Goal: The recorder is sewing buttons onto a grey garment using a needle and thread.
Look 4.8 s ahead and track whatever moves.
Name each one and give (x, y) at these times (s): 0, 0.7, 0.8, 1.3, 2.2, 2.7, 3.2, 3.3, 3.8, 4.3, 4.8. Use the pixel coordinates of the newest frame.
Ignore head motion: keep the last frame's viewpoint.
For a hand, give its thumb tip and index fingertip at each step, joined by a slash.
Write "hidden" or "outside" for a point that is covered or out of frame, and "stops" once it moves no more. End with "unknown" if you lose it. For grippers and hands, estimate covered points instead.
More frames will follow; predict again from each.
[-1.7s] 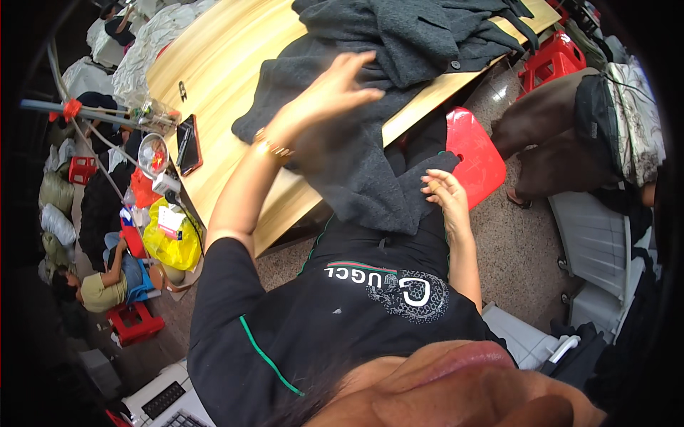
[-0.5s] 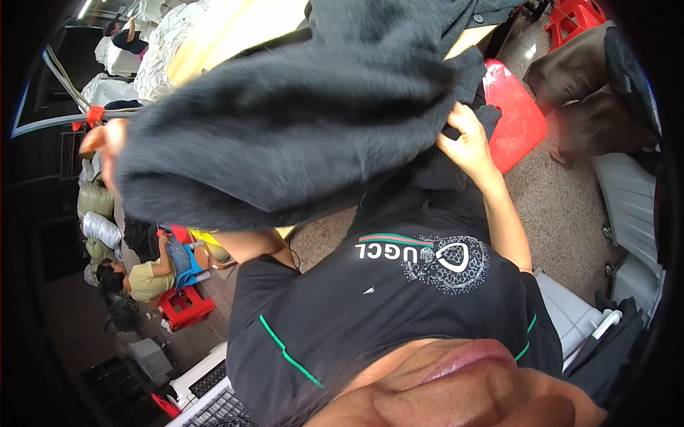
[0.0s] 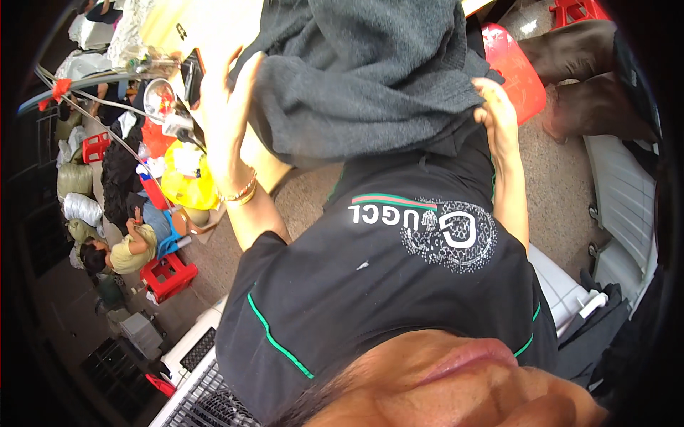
dark grey buttoned cardigan: (363, 85) (402, 99) (369, 90) (398, 69) (370, 98) (370, 78) (372, 97) (369, 98) (394, 98) (406, 100) (392, 88)
left hand: (260, 67)/(236, 50) (305, 98)/(306, 83) (308, 27)/(310, 16) unknown
right hand: (484, 97)/(474, 84) (565, 196)/(547, 181) (552, 98)/(539, 127) (533, 98)/(510, 108) (496, 87)/(509, 60) unknown

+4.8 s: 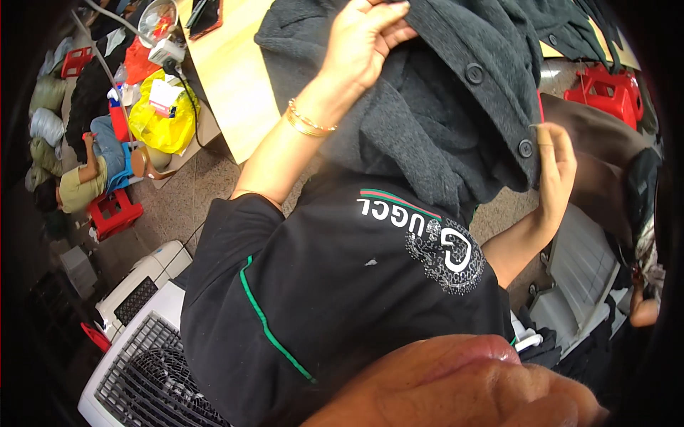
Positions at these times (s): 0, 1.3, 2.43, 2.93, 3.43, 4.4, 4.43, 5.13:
dark grey buttoned cardigan: (433, 96) (429, 128) (427, 124) (410, 139) (394, 119) (377, 99) (376, 99) (435, 138)
left hand: (396, 3)/outside (375, 141)/(386, 121) (404, 79)/(402, 51) (359, 49)/(333, 58) (266, 10)/outside (268, 46)/(277, 43) (267, 47)/(277, 44) (512, 56)/(504, 40)
right hand: (542, 134)/(538, 126) (523, 101)/(533, 90) (439, 33)/(445, 22) (491, 22)/(477, 10) (557, 63)/(555, 44) (537, 71)/(545, 57) (534, 71)/(544, 58) (488, 117)/(502, 110)

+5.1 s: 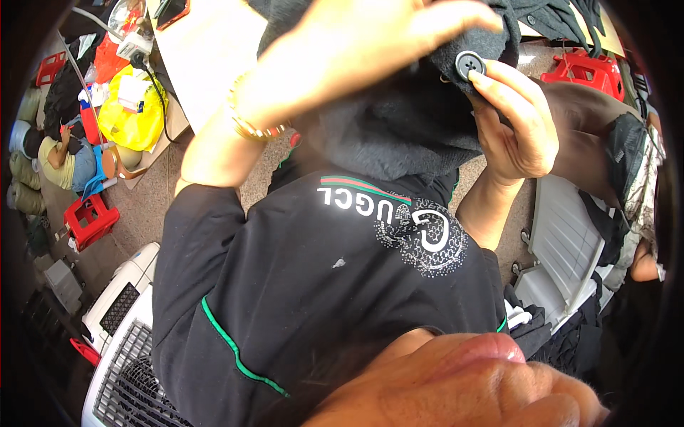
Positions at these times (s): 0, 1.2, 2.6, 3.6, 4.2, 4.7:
dark grey buttoned cardigan: (406, 107) (384, 103) (399, 93) (386, 94) (399, 81) (436, 103)
left hand: (487, 16)/(478, 1) (401, 73)/(415, 48) (386, 36)/(409, 28) (310, 72)/(316, 65) (309, 54)/(307, 34) (442, 91)/(445, 67)
right hand: (463, 85)/(479, 74) (432, 75)/(433, 38) (435, 58)/(446, 22) (496, 85)/(503, 72) (525, 113)/(539, 108) (462, 116)/(466, 107)

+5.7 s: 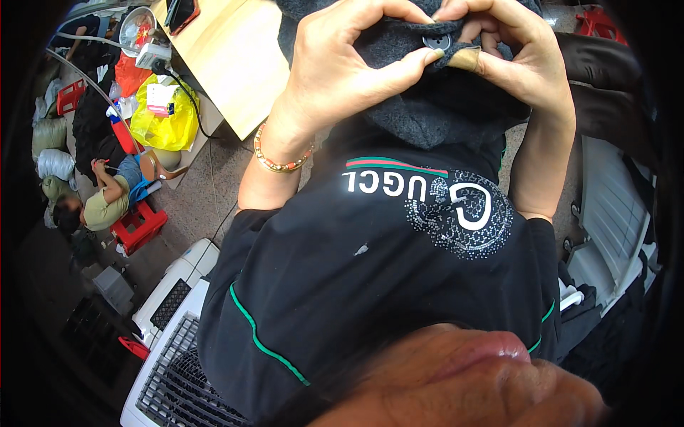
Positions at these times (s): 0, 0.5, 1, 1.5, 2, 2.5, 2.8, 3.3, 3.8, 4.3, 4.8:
dark grey buttoned cardigan: (422, 75) (429, 69) (424, 60) (431, 78) (431, 82) (459, 70) (448, 65) (444, 61) (426, 73) (439, 74) (449, 72)
left hand: (420, 56)/(420, 17) (418, 34)/(432, 12) (389, 27)/outside (392, 110)/(391, 97) (386, 112)/(390, 98) (489, 38)/(494, 33) (483, 70)/(497, 54) (475, 82)/(474, 42) (457, 79)/(467, 48) (447, 66)/(457, 58) (449, 47)/(465, 35)
right hand: (452, 61)/(443, 16) (449, 38)/(458, 20) (481, 62)/(485, 10) (519, 88)/(520, 72) (529, 82)/(532, 69) (503, 144)/(488, 110) (496, 94)/(501, 75) (500, 90)/(505, 78) (479, 80)/(470, 32) (478, 77)/(490, 53) (487, 74)/(488, 39)

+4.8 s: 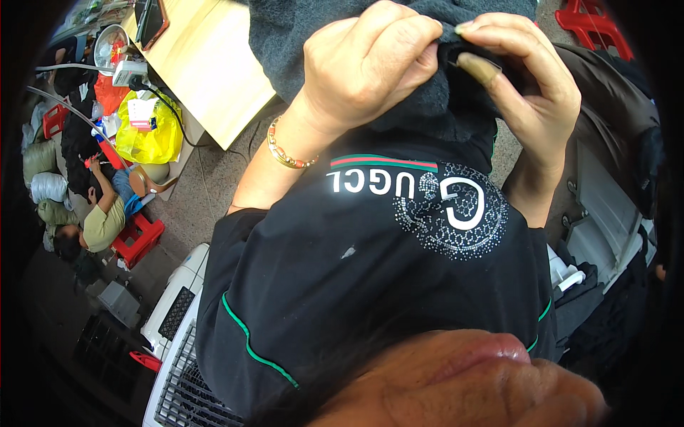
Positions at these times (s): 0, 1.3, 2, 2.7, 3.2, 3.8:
dark grey buttoned cardigan: (427, 64) (439, 78) (436, 73) outside (398, 34) (418, 63)
left hand: (426, 35)/(443, 22) (386, 89)/(387, 56) (449, 127)/(464, 68) (430, 119)/(440, 89) (431, 90)/(438, 69) outside
right hand: (470, 62)/(469, 24) (554, 167)/(562, 153) (495, 115)/(498, 102) (473, 121)/(449, 68) (463, 93)/(475, 76) (503, 143)/(487, 132)

